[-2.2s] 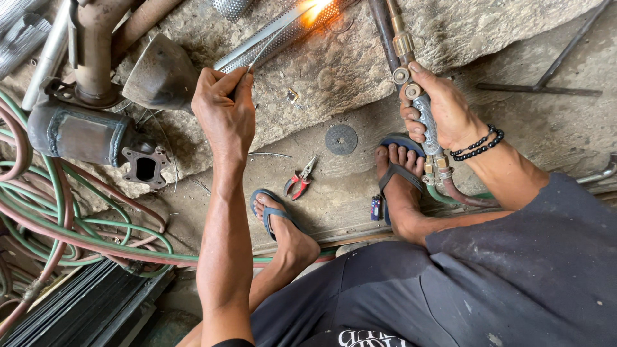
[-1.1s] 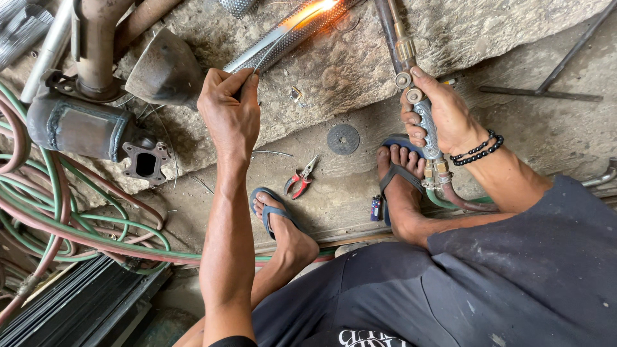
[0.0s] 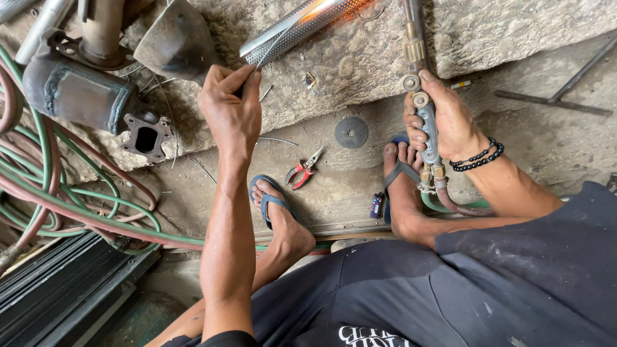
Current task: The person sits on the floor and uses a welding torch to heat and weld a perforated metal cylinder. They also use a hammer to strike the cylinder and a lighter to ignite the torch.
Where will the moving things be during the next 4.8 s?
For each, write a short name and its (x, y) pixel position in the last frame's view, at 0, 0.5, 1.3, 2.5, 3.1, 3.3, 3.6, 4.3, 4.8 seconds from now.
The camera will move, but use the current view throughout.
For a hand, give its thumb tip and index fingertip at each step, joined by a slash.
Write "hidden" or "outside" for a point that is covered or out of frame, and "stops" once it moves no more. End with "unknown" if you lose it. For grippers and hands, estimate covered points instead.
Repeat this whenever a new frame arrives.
left hand: (255, 73)/(255, 64) (265, 65)/(265, 58) (263, 64)/(264, 57) (263, 68)/(263, 60) (261, 68)/(262, 60) (262, 66)/(262, 59) (262, 68)/(262, 60) (259, 68)/(258, 61) (256, 68)/(258, 62)
right hand: (425, 70)/(415, 106) (425, 71)/(418, 104) (424, 71)/(419, 103) (420, 73)/(413, 101) (418, 72)/(413, 106) (418, 72)/(413, 106) (416, 71)/(411, 106) stops

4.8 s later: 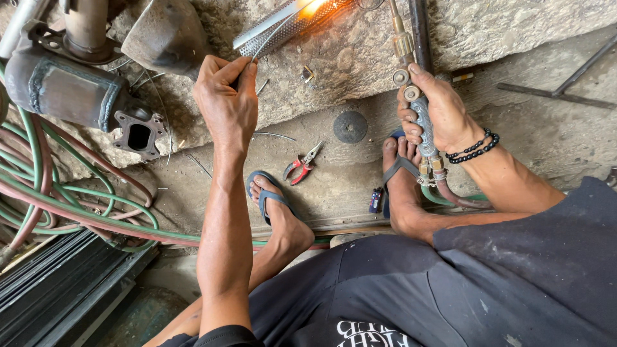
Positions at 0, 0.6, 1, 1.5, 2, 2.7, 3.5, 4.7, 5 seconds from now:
gas welding torch: (413, 94) (411, 95) (409, 96) (409, 95) (450, 76) (414, 100) (391, 101) (387, 103) (385, 104)
thin metal filler rod: (273, 32) (273, 34) (272, 35) (263, 36) (277, 97) (222, 82) (232, 63) (236, 58) (237, 59)
left hand: (251, 63)/(253, 56) (251, 64)/(252, 57) (249, 65)/(252, 59) (241, 67)/(241, 60) (257, 121)/(256, 113) (234, 129)/(232, 99) (211, 102)/(213, 97) (219, 88)/(222, 83) (219, 89)/(222, 84)
right hand: (414, 66)/(408, 101) (412, 67)/(406, 103) (410, 67)/(404, 104) (413, 67)/(408, 99) (463, 57)/(432, 88) (422, 77)/(397, 109) (397, 79)/(384, 114) (391, 79)/(380, 115) (390, 80)/(379, 116)

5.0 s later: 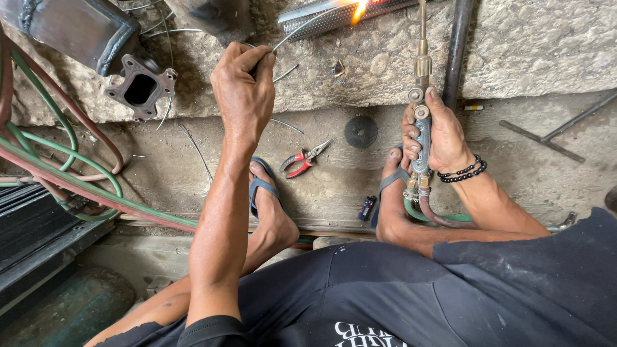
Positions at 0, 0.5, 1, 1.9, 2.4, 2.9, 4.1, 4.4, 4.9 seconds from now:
gas welding torch: (421, 112) (421, 113) (421, 113) (418, 112) (417, 112) (415, 112) (426, 107) (488, 94) (528, 95)
thin metal filler rod: (298, 28) (295, 29) (295, 28) (291, 31) (289, 30) (288, 33) (271, 32) (225, 20) (116, 104)
left hand: (270, 54)/(274, 50) (270, 53)/(274, 49) (269, 51)/(272, 46) (265, 52)/(271, 49) (265, 53)/(269, 48) (264, 53)/(268, 50) (245, 56)/(246, 51) (195, 53)/(196, 45) (90, 174)/(91, 156)
right hand: (434, 89)/(411, 122) (432, 89)/(410, 121) (431, 89)/(410, 121) (429, 88)/(408, 120) (427, 89)/(407, 121) (425, 89)/(406, 121) (440, 84)/(415, 117) (511, 79)/(467, 106) (563, 81)/(501, 104)

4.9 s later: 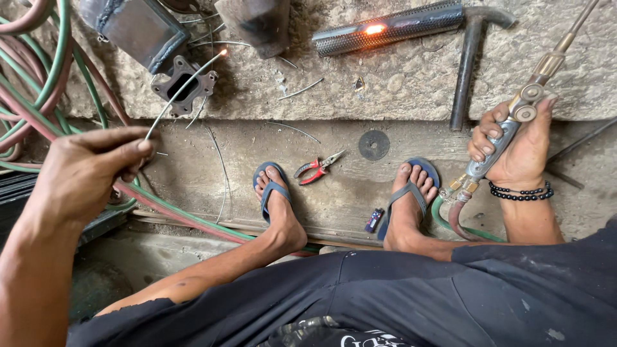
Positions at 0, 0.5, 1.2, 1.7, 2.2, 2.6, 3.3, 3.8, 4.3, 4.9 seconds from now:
gas welding torch: (523, 113) (577, 104) (470, 99) (460, 89) (452, 93) (441, 97) (436, 99) (436, 98) (425, 103) (422, 103)
thin metal filler rod: (179, 91) (115, 105) (238, 59) (283, 36) (305, 30) (308, 34) (313, 32) (305, 32) (306, 33) (298, 35)
left hand: (149, 145)/(150, 132) (90, 177)/(86, 163) (198, 101)/(198, 94) (247, 71)/(250, 64) (258, 64)/(262, 60) (262, 61)/(267, 59) (271, 56)/(274, 54) (263, 57)/(268, 54) (266, 58)/(270, 55) (258, 60)/(262, 57)
right hand: (550, 101)/(500, 120) (611, 76)/(558, 105) (488, 78)/(454, 109) (474, 83)/(443, 107) (465, 88)/(437, 110) (453, 93)/(428, 116) (446, 95)/(423, 118) (447, 92)/(424, 116) (433, 100)/(414, 123) (430, 98)/(411, 121)

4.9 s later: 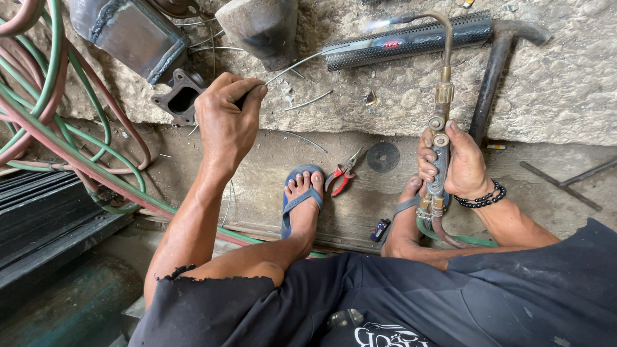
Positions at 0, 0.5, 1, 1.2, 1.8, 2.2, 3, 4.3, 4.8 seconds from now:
gas welding torch: (440, 126) (425, 130) (408, 132) (403, 131) (399, 132) (398, 132) stops
thin metal filler rod: (306, 60) (298, 62) (287, 67) (284, 68) (286, 68) (286, 68) (284, 66) (282, 68) (279, 69)
left hand: (262, 87)/(266, 85) (256, 90)/(259, 88) (247, 93)/(251, 90) (245, 95)/(248, 92) (247, 95)/(250, 91) (248, 94)/(252, 91) (248, 92)/(251, 88) (246, 93)/(249, 88) (243, 93)/(247, 88)
right hand: (449, 123)/(426, 144) (433, 127)/(414, 147) (413, 126)/(403, 148) (407, 126)/(398, 147) (403, 126)/(394, 148) (403, 127)/(394, 148) (401, 125)/(394, 147) stops

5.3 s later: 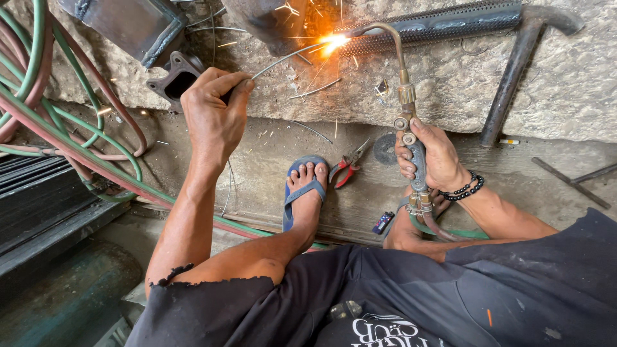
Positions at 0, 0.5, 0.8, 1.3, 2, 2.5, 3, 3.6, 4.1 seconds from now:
gas welding torch: (407, 126) (454, 121) (450, 129) (441, 131) (438, 131) (436, 131) stops
thin metal filler rod: (287, 56) (306, 47) (321, 48) (330, 46) (330, 46) (329, 46) (328, 46) stops
left hand: (248, 81)/(252, 76) (269, 68)/(272, 66) (289, 65)/(294, 65) (292, 65)/(298, 64) (291, 65)/(296, 65) (291, 65)/(295, 64) (290, 65)/(294, 65) stops
right hand: (411, 118)/(403, 142) (465, 119)/(440, 139) (461, 126)/(436, 148) (450, 126)/(430, 141) (447, 126)/(428, 145) (446, 125)/(426, 143) (443, 125)/(424, 141) (441, 124)/(423, 140) (440, 122)/(425, 145)

